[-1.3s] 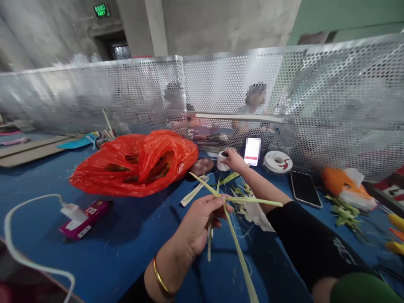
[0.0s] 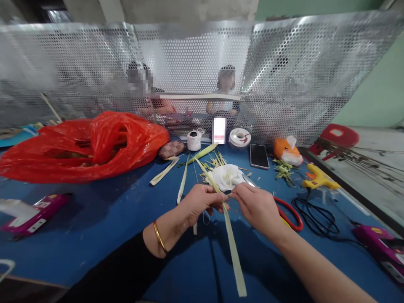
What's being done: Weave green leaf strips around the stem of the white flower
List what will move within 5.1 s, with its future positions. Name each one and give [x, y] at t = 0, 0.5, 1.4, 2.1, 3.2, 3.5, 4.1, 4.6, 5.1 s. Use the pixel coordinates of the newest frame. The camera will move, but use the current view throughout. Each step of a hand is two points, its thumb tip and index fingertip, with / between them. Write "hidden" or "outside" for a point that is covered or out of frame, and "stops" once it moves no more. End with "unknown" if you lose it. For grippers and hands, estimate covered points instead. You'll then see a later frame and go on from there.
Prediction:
woven green leaf strips: [223, 199] [220, 190] [233, 207] [213, 192] [222, 197] [219, 196] [213, 188] [227, 204] [227, 203]
left hand: [230, 198]/[227, 203] [223, 184]/[226, 192] [240, 218]/[238, 228] [219, 189]/[222, 189] [223, 195]/[228, 195] [221, 192]/[226, 192] [215, 185]/[219, 185] [234, 202]/[234, 208] [231, 200]/[234, 206]
right hand: [233, 193]/[236, 200] [234, 190]/[234, 192] [227, 202]/[228, 208] [220, 220]/[212, 216] [231, 190]/[232, 196] [233, 187]/[236, 196] [228, 201]/[221, 186] [235, 191]/[234, 197] [233, 190]/[239, 197]

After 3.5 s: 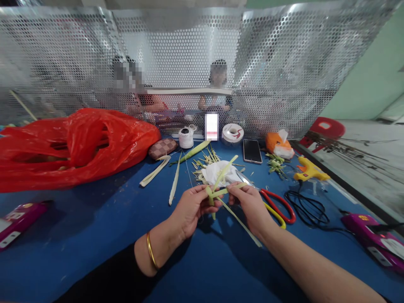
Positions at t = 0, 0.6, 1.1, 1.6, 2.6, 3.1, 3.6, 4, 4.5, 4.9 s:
woven green leaf strips: [212, 194] [205, 186] [220, 203] [219, 201] [222, 205] [218, 198] [215, 197] [219, 195] [213, 191] [216, 196]
left hand: [214, 190]/[219, 190] [207, 184]/[212, 184] [226, 200]/[227, 207] [224, 198]/[227, 205] [226, 209]/[232, 210] [220, 196]/[225, 200] [217, 195]/[222, 198] [215, 194]/[224, 196] [215, 189]/[220, 192] [220, 194]/[224, 200]
right hand: [226, 185]/[229, 194] [221, 199]/[214, 184] [228, 190]/[227, 196] [225, 188]/[232, 195] [235, 184]/[227, 180] [234, 187]/[226, 186] [240, 187]/[226, 189] [234, 189]/[224, 192] [229, 189]/[225, 187] [228, 192]/[221, 197]

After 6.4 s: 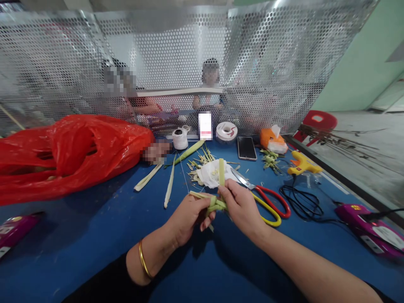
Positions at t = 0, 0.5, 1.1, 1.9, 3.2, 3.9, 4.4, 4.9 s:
woven green leaf strips: [217, 204] [217, 200] [217, 197] [218, 201] [221, 209] [228, 231] [235, 244] [214, 206]
left hand: [217, 199]/[217, 211] [215, 195]/[221, 197] [211, 193]/[214, 201] [216, 193]/[217, 200] [225, 199]/[223, 220] [234, 214]/[239, 238] [243, 230]/[253, 260] [218, 193]/[226, 209]
right hand: [220, 187]/[224, 199] [224, 183]/[225, 196] [226, 180]/[220, 185] [221, 186]/[219, 198] [218, 189]/[216, 198] [210, 203]/[213, 205] [208, 196]/[212, 200] [216, 189]/[216, 193]

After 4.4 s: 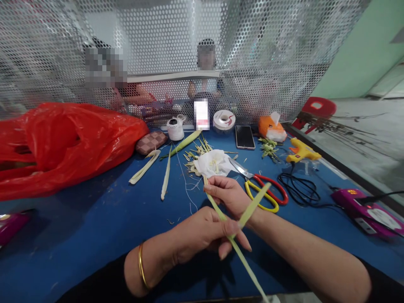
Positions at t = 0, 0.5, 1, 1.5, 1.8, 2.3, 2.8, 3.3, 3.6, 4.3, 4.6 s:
woven green leaf strips: [232, 233] [211, 197] [218, 207] [206, 184] [204, 185] [203, 177] [203, 180] [209, 189] [214, 201] [226, 221] [226, 222]
left hand: [241, 219]/[250, 247] [215, 183]/[224, 199] [225, 203]/[226, 214] [211, 179]/[207, 190] [211, 181]/[206, 189] [209, 181]/[214, 178] [212, 184]/[214, 180] [212, 188]/[219, 188] [217, 192]/[227, 203] [233, 217]/[240, 234] [234, 218]/[240, 235]
right hand: [204, 187]/[209, 191] [213, 179]/[212, 184] [215, 180]/[215, 186] [212, 185]/[218, 197] [216, 180]/[221, 191] [203, 193]/[202, 202] [204, 196]/[212, 214] [232, 173]/[234, 179] [212, 184]/[210, 187] [207, 192]/[211, 198] [205, 192]/[209, 198]

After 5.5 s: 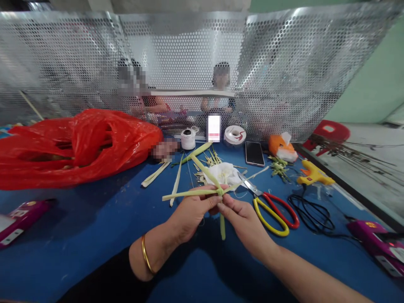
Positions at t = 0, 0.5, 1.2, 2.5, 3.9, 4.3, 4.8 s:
woven green leaf strips: [220, 193] [219, 190] [219, 190] [218, 196] [236, 231] [237, 238] [225, 207]
left hand: [225, 197]/[228, 187] [227, 195]/[230, 190] [223, 192]/[225, 187] [220, 187]/[226, 199] [244, 224]/[247, 241] [248, 232]/[250, 250] [227, 197]/[232, 207]
right hand: [217, 202]/[212, 214] [219, 201]/[220, 222] [218, 205]/[219, 225] [232, 186]/[229, 185] [222, 202]/[226, 209] [221, 202]/[223, 210] [231, 196]/[223, 191]

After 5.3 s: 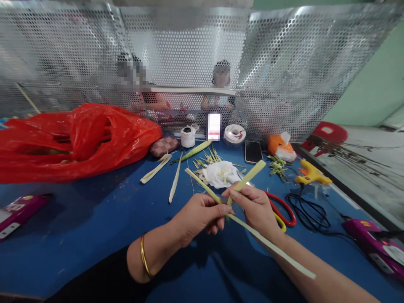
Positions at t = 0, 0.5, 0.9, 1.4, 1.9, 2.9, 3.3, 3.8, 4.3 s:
woven green leaf strips: [227, 211] [216, 184] [220, 189] [219, 189] [214, 188] [222, 181] [211, 181] [206, 189] [220, 216]
left hand: [234, 207]/[231, 217] [222, 188]/[223, 187] [226, 195]/[228, 188] [223, 193]/[224, 187] [218, 186]/[217, 185] [215, 184]/[222, 173] [214, 181]/[214, 179] [216, 185]/[218, 187] unknown
right hand: [228, 192]/[225, 197] [231, 185]/[227, 196] [215, 204]/[216, 216] [214, 206]/[217, 220] [212, 209]/[220, 223] [231, 184]/[233, 199] [220, 193]/[222, 204] [230, 200]/[226, 201] [218, 211]/[216, 218]

